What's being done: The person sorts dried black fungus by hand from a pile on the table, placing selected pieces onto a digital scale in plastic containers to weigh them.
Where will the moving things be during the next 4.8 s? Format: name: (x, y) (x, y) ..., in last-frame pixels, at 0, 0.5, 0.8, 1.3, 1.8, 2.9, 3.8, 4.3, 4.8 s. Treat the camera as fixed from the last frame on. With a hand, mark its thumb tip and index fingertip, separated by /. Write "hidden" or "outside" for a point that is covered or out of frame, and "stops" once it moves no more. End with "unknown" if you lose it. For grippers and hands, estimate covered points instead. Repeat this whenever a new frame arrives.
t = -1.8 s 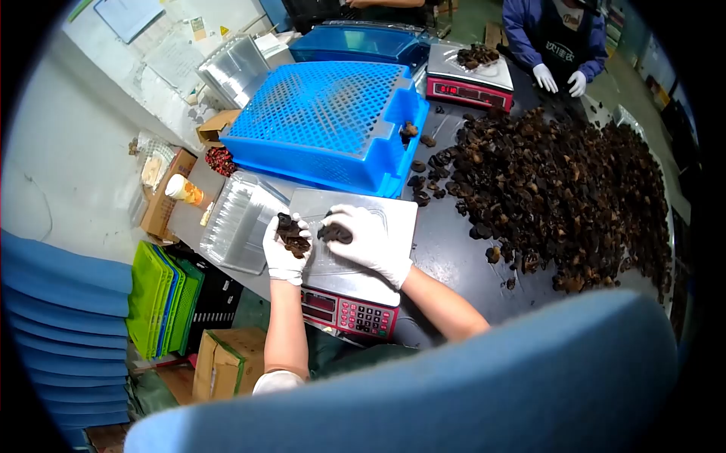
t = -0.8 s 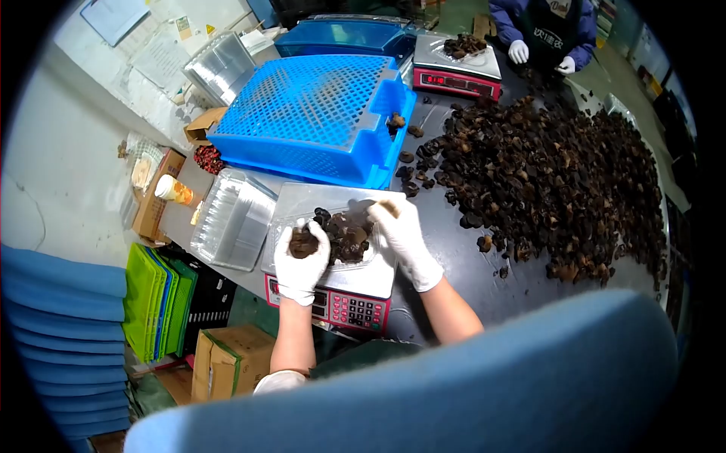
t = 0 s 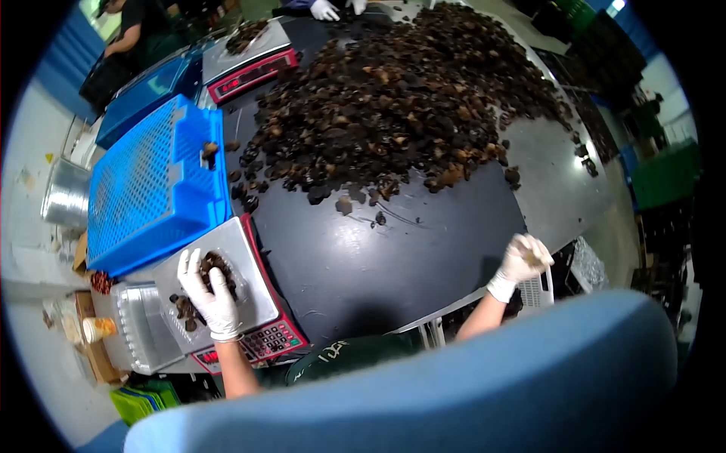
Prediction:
handful of black fungus: hidden hidden (356, 217) (354, 258) (356, 261) (355, 249) (171, 320) hidden hidden
left hand: (214, 269)/(197, 251) (321, 196)/(304, 177) (346, 214)/(348, 193) (349, 307)/(338, 284) (324, 266)/(312, 234) (334, 228)/(334, 218) (170, 325)/(170, 321) (178, 330)/(166, 319) (173, 333)/(151, 320)
right hand: (551, 261)/(548, 266) (397, 184)/(404, 172) (371, 219)/(373, 207) (379, 268)/(373, 250) (334, 230)/(329, 211) (349, 251)/(349, 247) (166, 310)/(167, 306) (192, 341)/(152, 313) (220, 267)/(210, 254)

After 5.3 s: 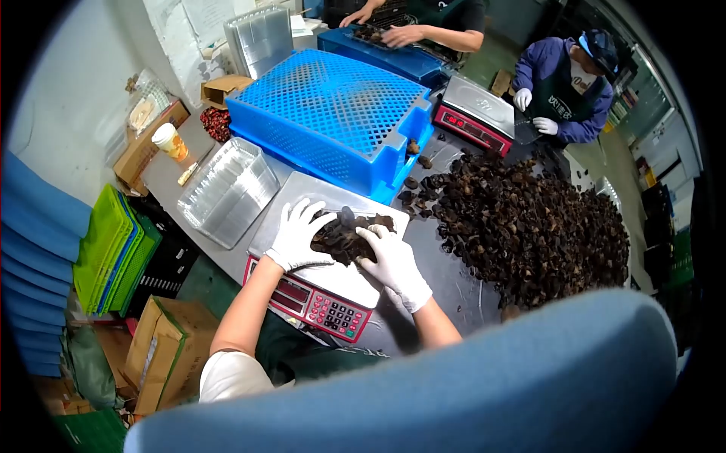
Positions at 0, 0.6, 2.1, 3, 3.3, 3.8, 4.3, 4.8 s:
clear plastic tray: (348, 238) (348, 238) (349, 170) (335, 245) (332, 245) (332, 245) (342, 243) (357, 150)
few brown and black fungus pieces: hidden (444, 290) hidden (458, 305) stops
left hand: (330, 262)/(333, 217) (300, 224)/(291, 191) (290, 180)/(290, 167) (265, 240)/(266, 233) (265, 241)/(266, 233) (259, 233)/(259, 224) (283, 236)/(286, 230) (301, 148)/(302, 141)
right hand: (361, 259)/(361, 227) (438, 295)/(444, 280) (402, 185)/(405, 171) (391, 259)/(394, 251) (395, 260)/(396, 254) (539, 371)/(511, 377) (387, 275)/(393, 254) (410, 175)/(418, 163)

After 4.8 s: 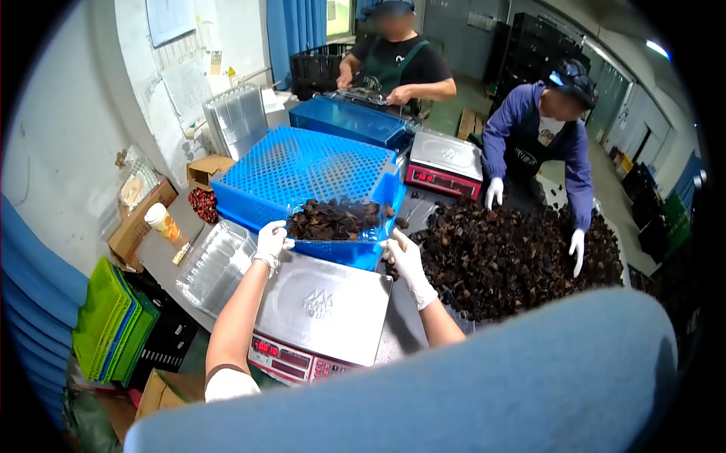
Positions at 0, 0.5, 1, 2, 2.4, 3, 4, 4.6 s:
clear plastic tray: (336, 223) (289, 158) stops
clear plastic tray: (216, 267) (216, 267) (220, 273) (308, 313) (335, 326) (328, 322) (329, 308) (329, 308)
large brown fungus piece: (508, 344) (508, 344) (508, 344) (508, 344) (491, 339) (461, 330) hidden hidden
few brown and black fungus pieces: (454, 348) (455, 348) (457, 348) (357, 327) (377, 326) stops
left hand: (285, 227)/(285, 220) (256, 209)/(252, 199) (222, 265)/(221, 266) (336, 352)/(343, 348) (343, 352)/(349, 343) (365, 336)/(372, 323) (450, 366)/(452, 337) (489, 377)/(498, 356)
right hand: (386, 240)/(392, 227) (418, 301)/(415, 291) (468, 347)/(476, 338) (354, 334)/(355, 329) (501, 325)/(505, 319) (473, 329)/(456, 322) (540, 433)/(545, 429) outside

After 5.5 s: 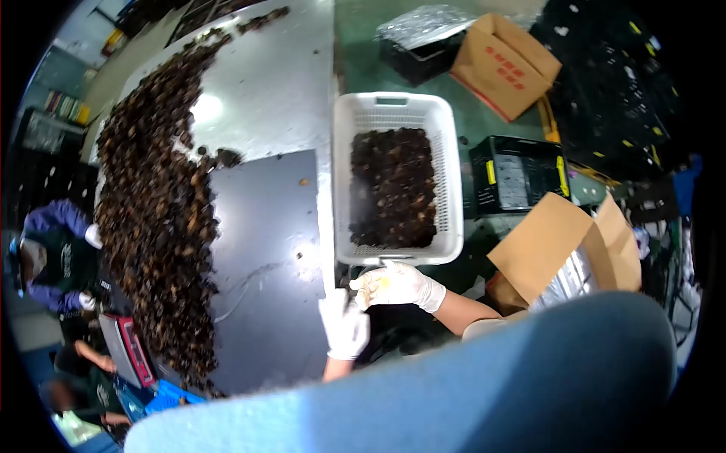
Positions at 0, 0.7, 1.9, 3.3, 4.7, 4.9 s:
handful of black fungus: hidden hidden (207, 349) (231, 375) (256, 371) (254, 387)
left hand: (361, 317)/(356, 298) (317, 322)/(315, 316) (204, 346)/(191, 348) outside (287, 388)/(281, 382) (258, 389)/(251, 386)
right hand: (392, 259)/(352, 287) (373, 253)/(342, 278) (213, 343)/(196, 338) (251, 374)/(244, 377) (294, 380)/(271, 381) (271, 368)/(248, 365)

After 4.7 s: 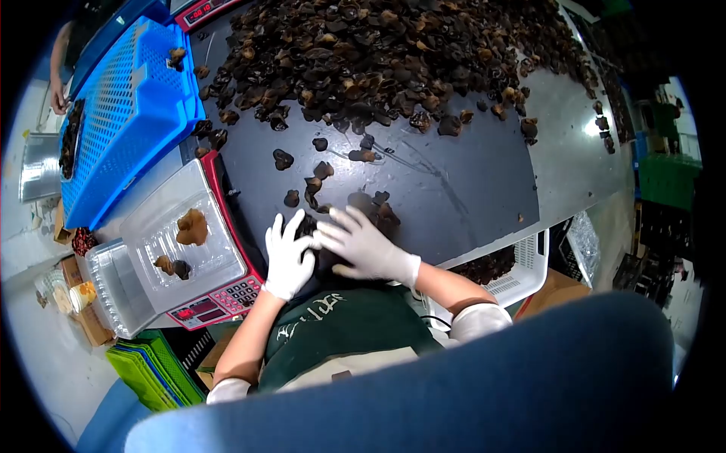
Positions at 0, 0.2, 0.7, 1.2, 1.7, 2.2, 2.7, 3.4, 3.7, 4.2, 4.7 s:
handful of black fungus: (338, 221) (334, 240) (333, 246) (328, 256) (328, 256) (331, 267) (308, 263) (167, 259) (174, 249) stops
few black fungus pieces: hidden hidden hidden hidden hidden hidden hidden hidden (278, 261) (332, 244) (365, 277)
left hand: (306, 253)/(314, 244) (295, 221)/(299, 212) (319, 223)/(327, 209) (282, 256)/(266, 229) (311, 184)/(303, 157) (313, 292)/(314, 245) (314, 267)/(305, 245) (165, 277)/(149, 251) (150, 291)/(136, 270) (279, 294)/(277, 270) (260, 233)/(256, 211)
right hand: (337, 268)/(319, 238) (362, 247)/(356, 216) (340, 285)/(329, 269) (358, 156)/(354, 148) (338, 213)/(328, 203) (359, 289)/(344, 246) (317, 266)/(301, 252) (186, 283)/(145, 249) (246, 208)/(239, 181) (337, 243)/(331, 236) (364, 278)/(366, 268)

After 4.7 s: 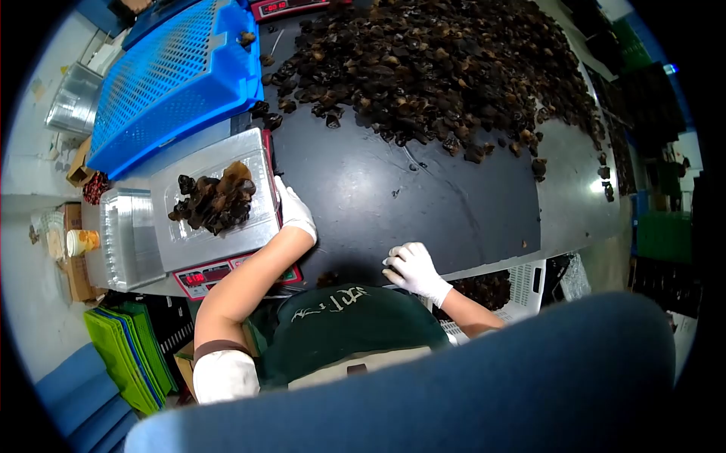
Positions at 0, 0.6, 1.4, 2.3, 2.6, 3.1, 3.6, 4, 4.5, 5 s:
clear plastic tray: (213, 203) (213, 203) (213, 203) (213, 203) (213, 203) (213, 203) (211, 201) (182, 144) (167, 83) (119, 75)
handful of black fungus: (212, 204) (212, 204) (195, 209) (212, 201) (213, 199) (213, 199) (213, 201) (180, 145) (164, 82) (118, 74)
few black fungus pieces: (392, 264) (346, 247) hidden hidden hidden hidden hidden hidden hidden hidden
left hand: (295, 214)/(294, 194) (339, 252)/(346, 244) (180, 237)/(163, 205) (211, 228)/(192, 179) (223, 224)/(193, 181) (222, 230)/(182, 182) (173, 236)/(170, 228) (154, 192)/(150, 179) (140, 128)/(136, 122) (112, 196)/(103, 188)
right hand: (386, 271)/(390, 261) (325, 272)/(314, 258) (201, 218)/(188, 182) (226, 220)/(206, 176) (309, 129)/(308, 110) (242, 177)/(227, 168) (274, 189)/(274, 166) (235, 128)/(232, 103) (217, 76)/(220, 66) (372, 109)/(365, 101)

